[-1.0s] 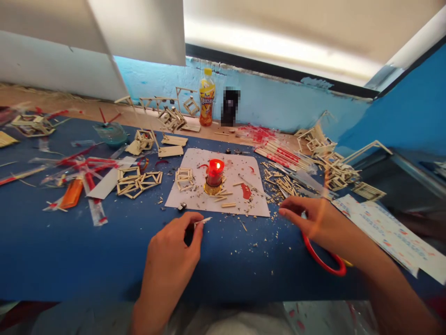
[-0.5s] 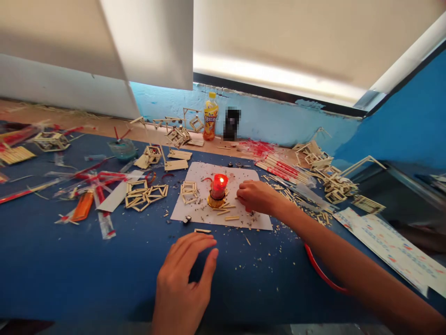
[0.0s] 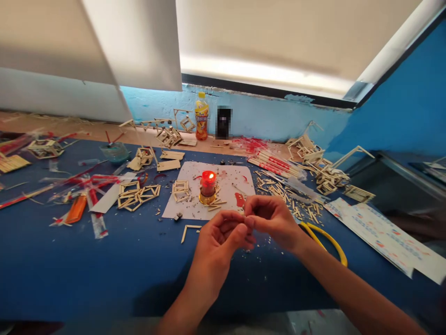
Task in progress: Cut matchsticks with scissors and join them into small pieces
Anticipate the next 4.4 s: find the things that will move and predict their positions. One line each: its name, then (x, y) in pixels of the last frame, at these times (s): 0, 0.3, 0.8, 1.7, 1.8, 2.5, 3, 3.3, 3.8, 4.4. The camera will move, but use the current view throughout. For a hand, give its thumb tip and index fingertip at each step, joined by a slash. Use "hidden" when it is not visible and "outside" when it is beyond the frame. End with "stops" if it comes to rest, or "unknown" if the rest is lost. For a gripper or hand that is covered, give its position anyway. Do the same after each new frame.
red and yellow handled scissors: (314, 236) (314, 236) (314, 236) (314, 236) (314, 236) (314, 236) (314, 236) (314, 236) (314, 236) (310, 228)
short straight matchstick: hidden (262, 220) (287, 237) (288, 253) (289, 257) (287, 260) (283, 254) (291, 269) (279, 259) (270, 254)
left hand: (250, 220)/(247, 219) (268, 222)/(262, 220) (300, 244)/(287, 240) (308, 275)/(291, 273) (311, 278)/(293, 277) (297, 275)/(284, 269) (293, 267)/(285, 271) (297, 279)/(291, 284) (277, 271)/(286, 277) (273, 260)/(273, 257)
right hand: (241, 217)/(244, 220) (259, 225)/(263, 228) (287, 215)/(285, 224) (293, 259)/(294, 273) (292, 261)/(294, 276) (291, 253)/(285, 257) (288, 256)/(282, 263) (284, 256)/(281, 266) (289, 258)/(283, 270) (305, 226)/(301, 225)

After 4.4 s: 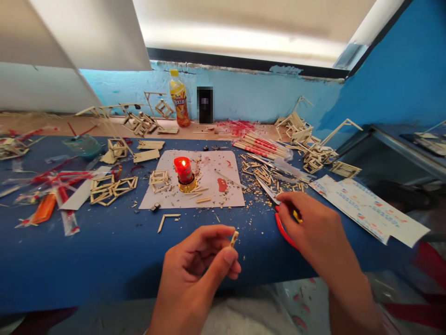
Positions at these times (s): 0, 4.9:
red and yellow handled scissors: (283, 208) (286, 236)
left hand: (236, 245)/(237, 241) (233, 233)/(236, 237)
right hand: (281, 207)/(277, 206) (257, 253)/(253, 239)

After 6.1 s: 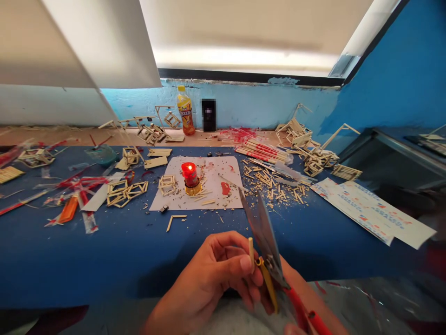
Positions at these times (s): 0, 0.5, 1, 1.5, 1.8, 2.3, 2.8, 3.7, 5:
red and yellow handled scissors: (276, 273) (268, 279) (263, 276) (267, 286) (264, 283) (268, 281) (273, 246) (277, 213) (272, 215)
L-shaped joined matchstick piece: (174, 219) (174, 219) (174, 219) (174, 219) (174, 219) (174, 219) (174, 219) (174, 219) (185, 220)
short straight matchstick: (251, 251) (249, 251) (247, 245) (250, 249) (249, 250) (249, 248) (251, 250) (212, 260) (155, 251)
left hand: (256, 257)/(254, 264) (255, 258)/(250, 266) (254, 250)/(252, 262) (256, 255)/(255, 266) (253, 256)/(253, 269) (252, 253)/(251, 269) (254, 257)/(256, 283) (209, 261)/(217, 272) (154, 244)/(158, 240)
right hand: (275, 321)/(258, 281) (248, 306)/(249, 284) (254, 306)/(249, 287) (259, 326)/(247, 284) (250, 316)/(243, 288) (249, 286)/(250, 271) unknown

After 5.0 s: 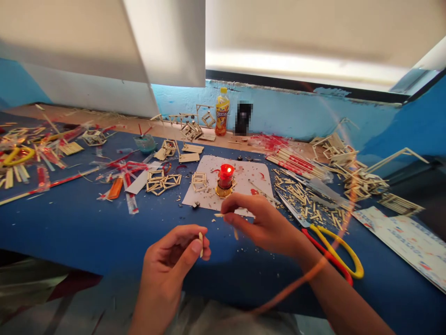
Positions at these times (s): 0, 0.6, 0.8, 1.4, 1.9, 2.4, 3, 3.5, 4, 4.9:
L-shaped joined matchstick piece: (227, 221) (285, 251) (286, 254) (302, 267) (309, 263) (301, 266) (314, 267) (304, 272) (297, 265) (274, 249)
short straight matchstick: (201, 245) (271, 256) (275, 257) (277, 259) (280, 267) (286, 271) (280, 274) (297, 281) (288, 265) (267, 247)
left hand: (200, 238)/(203, 235) (276, 255)/(274, 245) (282, 258)/(278, 248) (283, 257)/(282, 244) (287, 262)/(282, 253) (296, 271)/(293, 263) (284, 261)/(278, 252) (302, 283)/(297, 265) (293, 270)/(291, 275) (269, 247)/(270, 251)
right hand: (224, 219)/(221, 223) (285, 247)/(286, 248) (288, 250)/(288, 252) (302, 261)/(300, 263) (310, 265)/(299, 282) (305, 265)/(291, 283) (316, 265)/(315, 256) (310, 272)/(308, 267) (296, 265)/(304, 265) (289, 224)/(282, 231)

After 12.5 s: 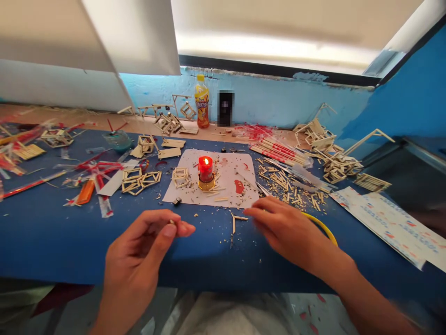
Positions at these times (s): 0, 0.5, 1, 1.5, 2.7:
L-shaped joined matchstick piece: (236, 220) (255, 200) (252, 175) (250, 180) (251, 180)
short straight matchstick: (172, 222) (213, 197) (241, 180) (242, 184) (241, 188)
left hand: (178, 220)/(180, 221) (230, 183)/(232, 183) (247, 181)/(247, 180) stops
right hand: (263, 219)/(250, 218) (246, 197)/(245, 200) (251, 175)/(251, 175) (247, 183)/(247, 182) (250, 178)/(245, 181)

